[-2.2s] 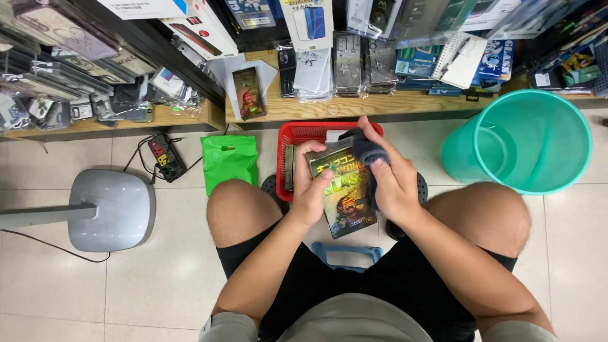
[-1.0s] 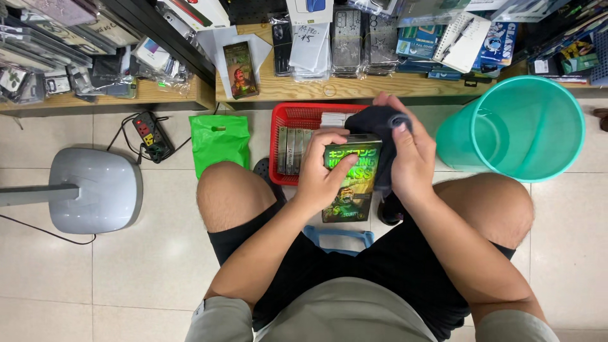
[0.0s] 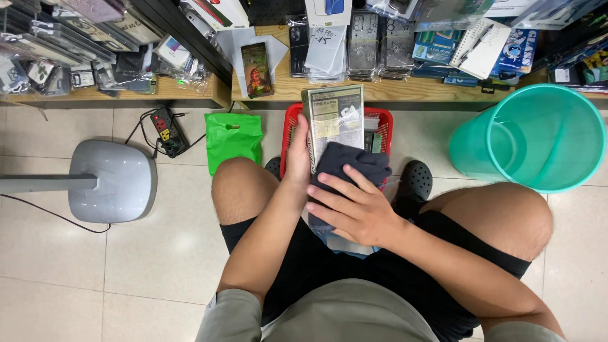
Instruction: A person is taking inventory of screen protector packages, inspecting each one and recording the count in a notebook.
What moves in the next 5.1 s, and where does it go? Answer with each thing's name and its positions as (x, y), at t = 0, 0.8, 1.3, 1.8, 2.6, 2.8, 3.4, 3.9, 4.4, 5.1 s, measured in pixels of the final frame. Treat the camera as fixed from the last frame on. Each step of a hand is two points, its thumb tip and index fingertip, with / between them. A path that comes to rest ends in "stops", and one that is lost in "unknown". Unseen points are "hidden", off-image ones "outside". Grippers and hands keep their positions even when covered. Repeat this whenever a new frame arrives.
King Kong Glass screen protector box: (336, 139) (356, 171) (332, 139) (363, 188) (333, 176) (354, 184) (335, 155) (357, 149) (346, 152) (339, 150)
dark navy cleaning cloth: (350, 171) (413, 122) (351, 169) (377, 142) (372, 162) (396, 124) (377, 165) (408, 128) (367, 146) (377, 135)
left hand: (300, 117)/(328, 112) (328, 140)/(350, 129) (304, 118)/(314, 110) (349, 164)/(356, 134) (307, 134)/(319, 113) (332, 155)/(332, 130) (299, 126)/(290, 109) (353, 162)/(340, 132) (344, 154)/(347, 137) (345, 155)/(334, 133)
right hand: (328, 228)/(309, 202) (431, 115)/(422, 89) (327, 215)/(310, 190) (372, 143)/(364, 114) (369, 186)/(359, 152) (408, 128)/(391, 110) (380, 157)/(364, 136) (435, 114)/(416, 94) (368, 184)/(354, 147) (390, 133)/(372, 123)

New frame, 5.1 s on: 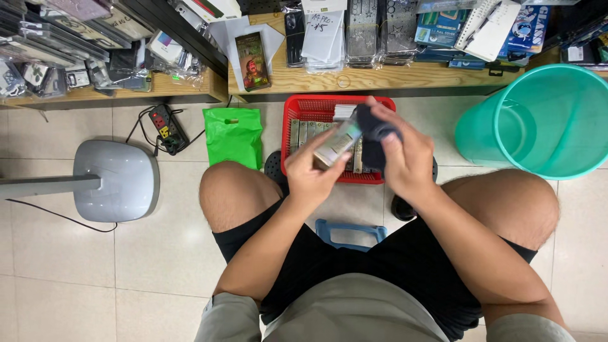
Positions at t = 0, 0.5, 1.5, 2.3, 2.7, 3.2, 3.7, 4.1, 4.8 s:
King Kong Glass screen protector box: (337, 146) (309, 114) (296, 101) (292, 121) (298, 123) (326, 118) (337, 105) (328, 151) (356, 144)
dark navy cleaning cloth: (373, 135) (352, 126) (318, 166) (561, 106) (485, 119) (488, 134) stops
left hand: (343, 151)/(331, 129) (273, 103)/(267, 101) (253, 99)/(244, 102) (256, 112)/(239, 107) (267, 112)/(245, 105) (328, 134)/(305, 112) (346, 137)/(302, 90) (323, 166)/(332, 118) (364, 157)/(333, 112)
right hand: (390, 128)/(370, 117) (370, 145)/(365, 109) (332, 177)/(322, 154) (597, 83)/(586, 101) (483, 135)/(489, 119) (464, 101)/(471, 77) (339, 137)/(353, 126) (362, 159)/(379, 107) (385, 126)/(382, 111)

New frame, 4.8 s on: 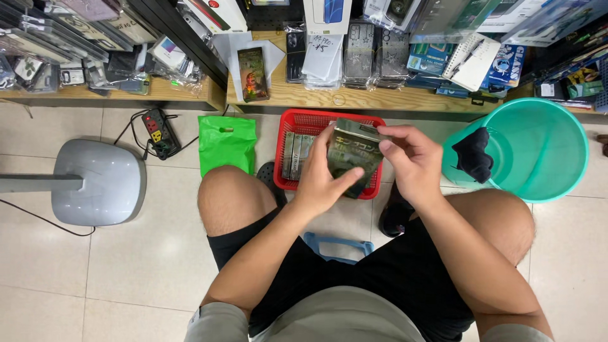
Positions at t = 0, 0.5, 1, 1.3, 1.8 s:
left hand: (362, 170)/(333, 127) (350, 171)/(335, 126) (347, 177)/(340, 127) (349, 181)/(349, 130) (348, 184)/(347, 131)
right hand: (381, 143)/(379, 128) (364, 165)/(369, 151) (365, 169)/(373, 156) (371, 166)/(375, 161) (382, 155)/(380, 162)

